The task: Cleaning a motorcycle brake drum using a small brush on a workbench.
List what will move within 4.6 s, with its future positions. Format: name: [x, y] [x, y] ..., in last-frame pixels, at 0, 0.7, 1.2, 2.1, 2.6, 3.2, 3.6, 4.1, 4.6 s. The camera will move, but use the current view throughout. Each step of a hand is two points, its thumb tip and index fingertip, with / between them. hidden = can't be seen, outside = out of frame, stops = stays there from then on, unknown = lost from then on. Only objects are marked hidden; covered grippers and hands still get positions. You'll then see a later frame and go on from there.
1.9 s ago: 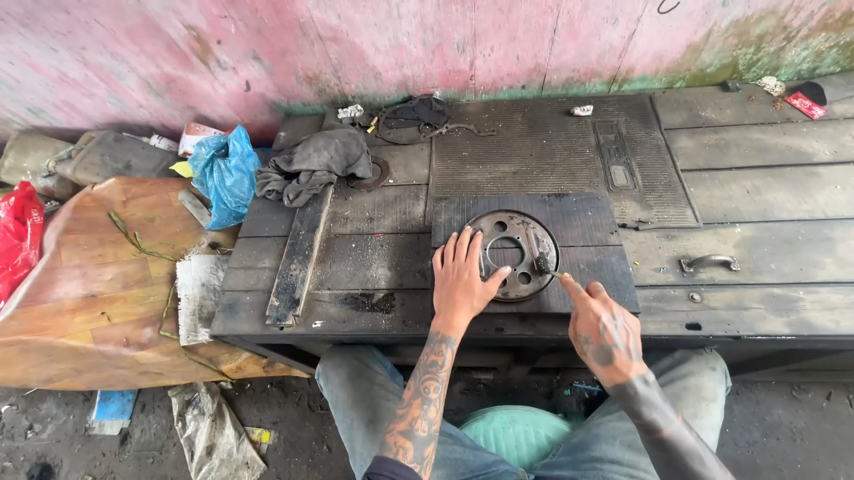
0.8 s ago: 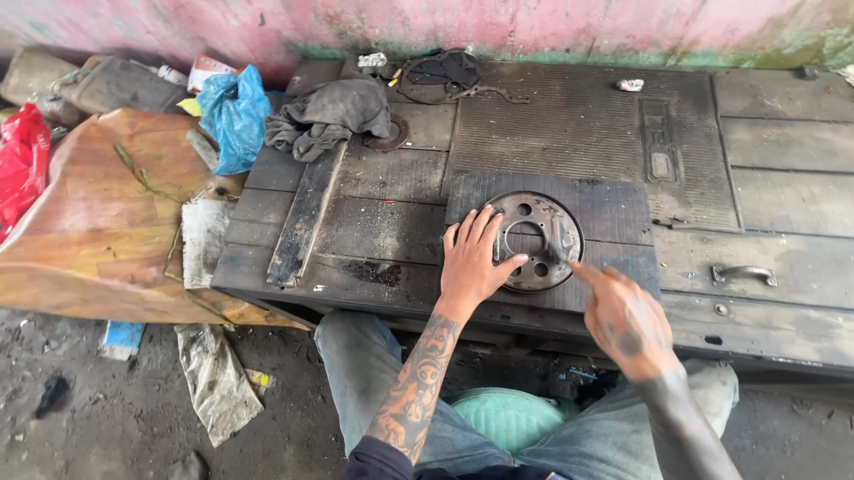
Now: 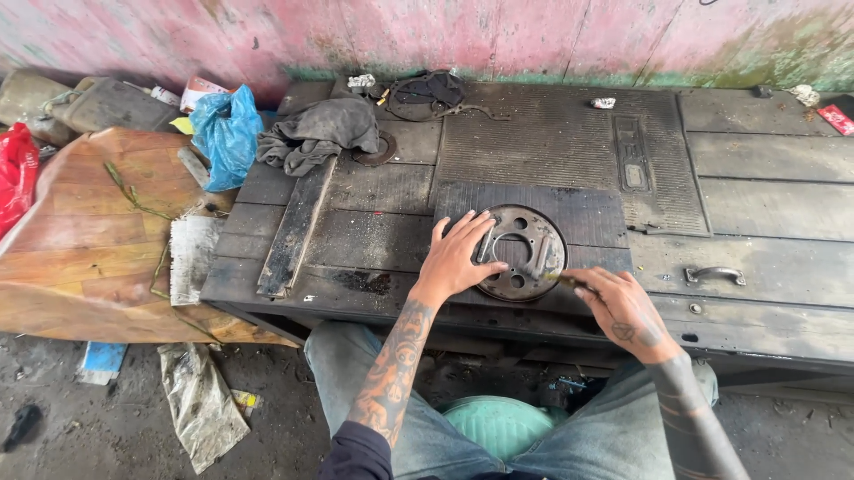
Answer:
small yellow-handled brush: [582, 283] [567, 243] [578, 233] [574, 239] [583, 234] [573, 235] [573, 233] [560, 249] [581, 257]
left hand: [508, 270]/[492, 223] [486, 245]/[491, 222] stops
right hand: [576, 290]/[562, 270] [544, 249]/[565, 253] [559, 238]/[580, 240] [545, 247]/[562, 245] [552, 239]/[570, 242] [542, 244]/[563, 251] [545, 243]/[565, 245] [534, 256]/[551, 258] [554, 260]/[566, 263]

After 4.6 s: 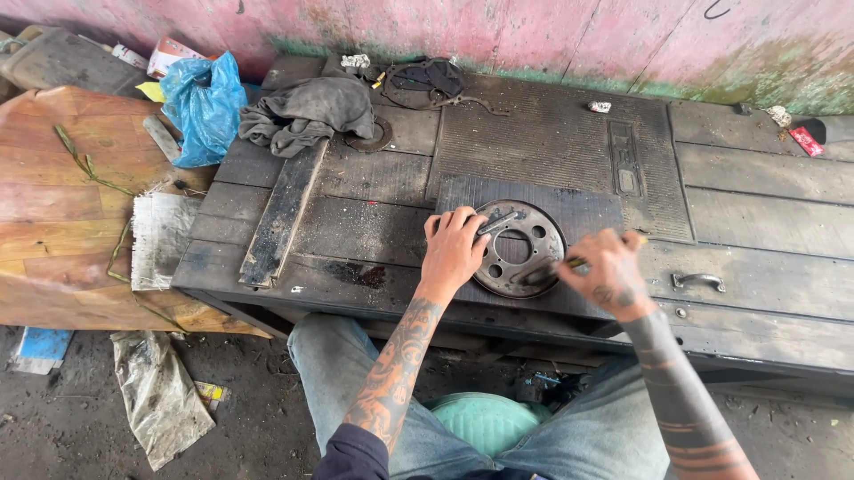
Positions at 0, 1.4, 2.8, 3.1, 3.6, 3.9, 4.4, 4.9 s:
small yellow-handled brush: [584, 260] [589, 271] [600, 260] [605, 261] [603, 255] [597, 257] [603, 260] [605, 266]
right hand: [557, 261]/[569, 265] [561, 272]/[573, 274] [576, 261]/[586, 260] [581, 260]/[592, 261] [579, 251]/[592, 254] [575, 255]/[586, 255] [578, 257]/[589, 259] [578, 264]/[591, 268]

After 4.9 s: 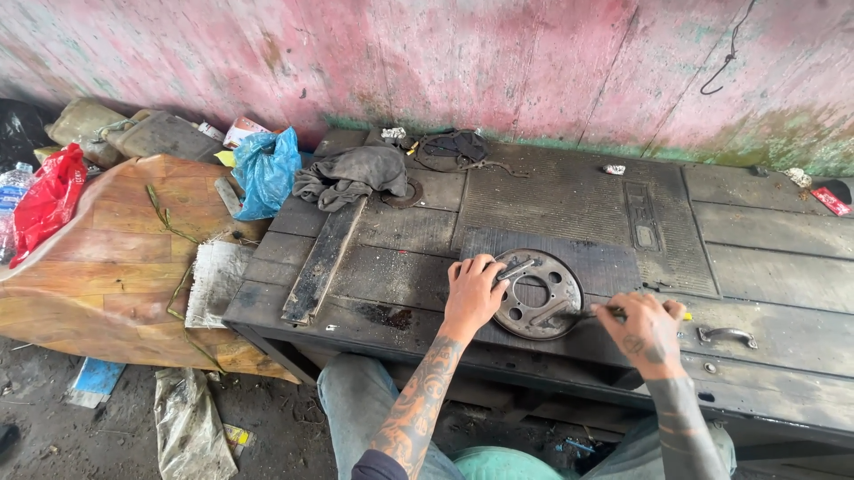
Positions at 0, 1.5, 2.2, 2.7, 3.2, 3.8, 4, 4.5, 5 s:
small yellow-handled brush: [622, 313] [605, 326] [598, 318] [611, 318] [611, 309] [595, 299] [605, 283] [592, 258] [582, 256]
left hand: [506, 285]/[503, 270] [506, 280]/[502, 269] [523, 298]/[505, 265] [519, 295]/[506, 265] [515, 297]/[507, 270] [515, 293]/[508, 268] stops
right hand: [595, 311]/[608, 316] [572, 327]/[583, 321] [567, 317]/[580, 314] [581, 310]/[585, 311] [586, 304]/[595, 308] [564, 299]/[574, 300] [581, 276]/[588, 278] [572, 258]/[581, 261] [560, 259]/[571, 261]

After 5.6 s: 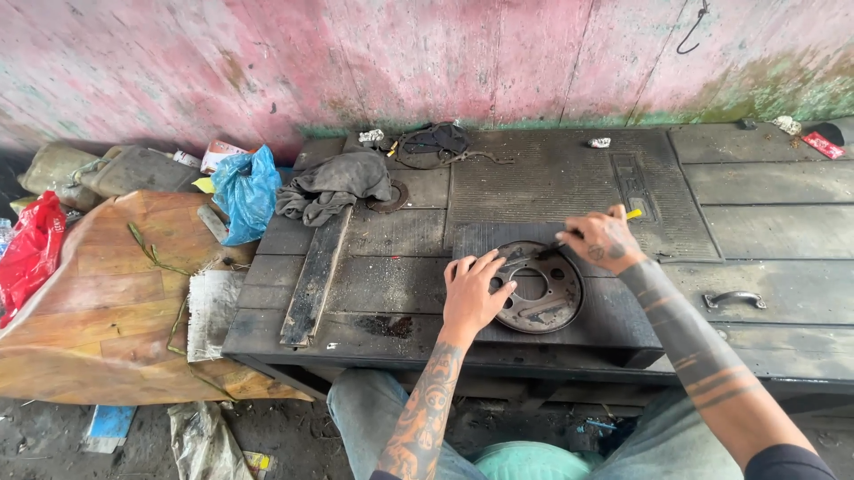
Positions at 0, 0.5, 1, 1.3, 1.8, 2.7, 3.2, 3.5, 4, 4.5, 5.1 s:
small yellow-handled brush: [582, 236] [577, 236] [579, 238] [580, 239] [582, 242] [531, 243] [527, 248] [537, 242] [575, 244] [604, 270] [611, 288]
left hand: [513, 286]/[502, 262] [514, 285]/[502, 261] [513, 285]/[503, 261] [513, 286]/[503, 261] [512, 284]/[502, 260] [515, 287]/[477, 231] [514, 288]/[475, 230] [513, 288]/[476, 233] [510, 284]/[480, 235] [510, 280]/[484, 238] [509, 283]/[486, 242]
right hand: [562, 241]/[577, 241] [554, 242]/[568, 247] [557, 242]/[569, 246] [557, 248]/[572, 250] [559, 248]/[572, 248] [509, 256]/[514, 257] [502, 259]/[511, 259] [510, 245]/[520, 247] [555, 238]/[567, 247] [578, 269]/[593, 279] [584, 290]/[593, 293]

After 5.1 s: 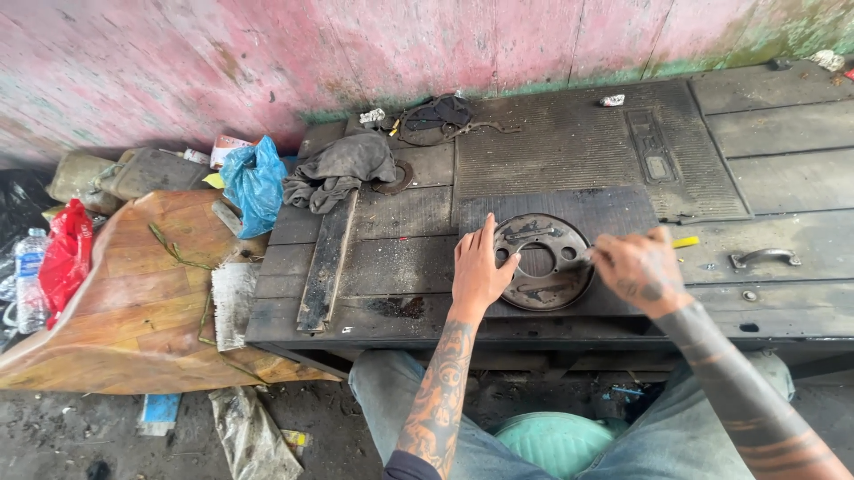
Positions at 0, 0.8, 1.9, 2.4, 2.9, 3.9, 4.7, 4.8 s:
small yellow-handled brush: [624, 255] [598, 273] [634, 272] [595, 292] [613, 284] [641, 282] [631, 273] [638, 271]
left hand: [516, 258]/[490, 217] [516, 257]/[508, 225] [514, 256]/[513, 228] [515, 257]/[513, 228] [516, 256]/[514, 228] [515, 258]/[510, 230] [518, 258]/[507, 240] [517, 257]/[505, 240]
right hand: [596, 259]/[606, 262] [571, 272]/[582, 279] [601, 274]/[613, 273] [561, 298]/[574, 297] [579, 283]/[593, 285] [605, 278]/[618, 281] [594, 270]/[606, 278] [601, 268]/[611, 272]

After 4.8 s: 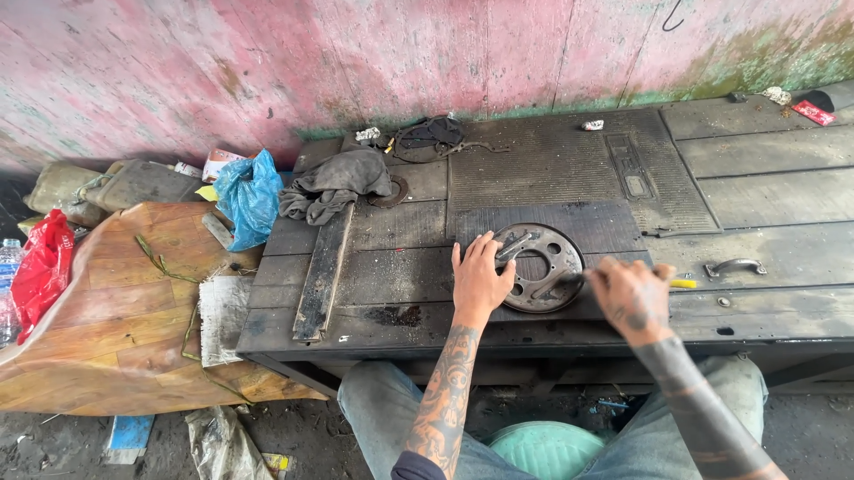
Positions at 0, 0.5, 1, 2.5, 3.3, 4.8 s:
small yellow-handled brush: [624, 279] [631, 278] [619, 281] [612, 269] [608, 246] [606, 278]
right hand: [591, 277]/[600, 280] [598, 275]/[608, 279] [581, 279]/[594, 286] [578, 271]/[590, 273] [575, 250]/[586, 249] [568, 289]/[579, 293]

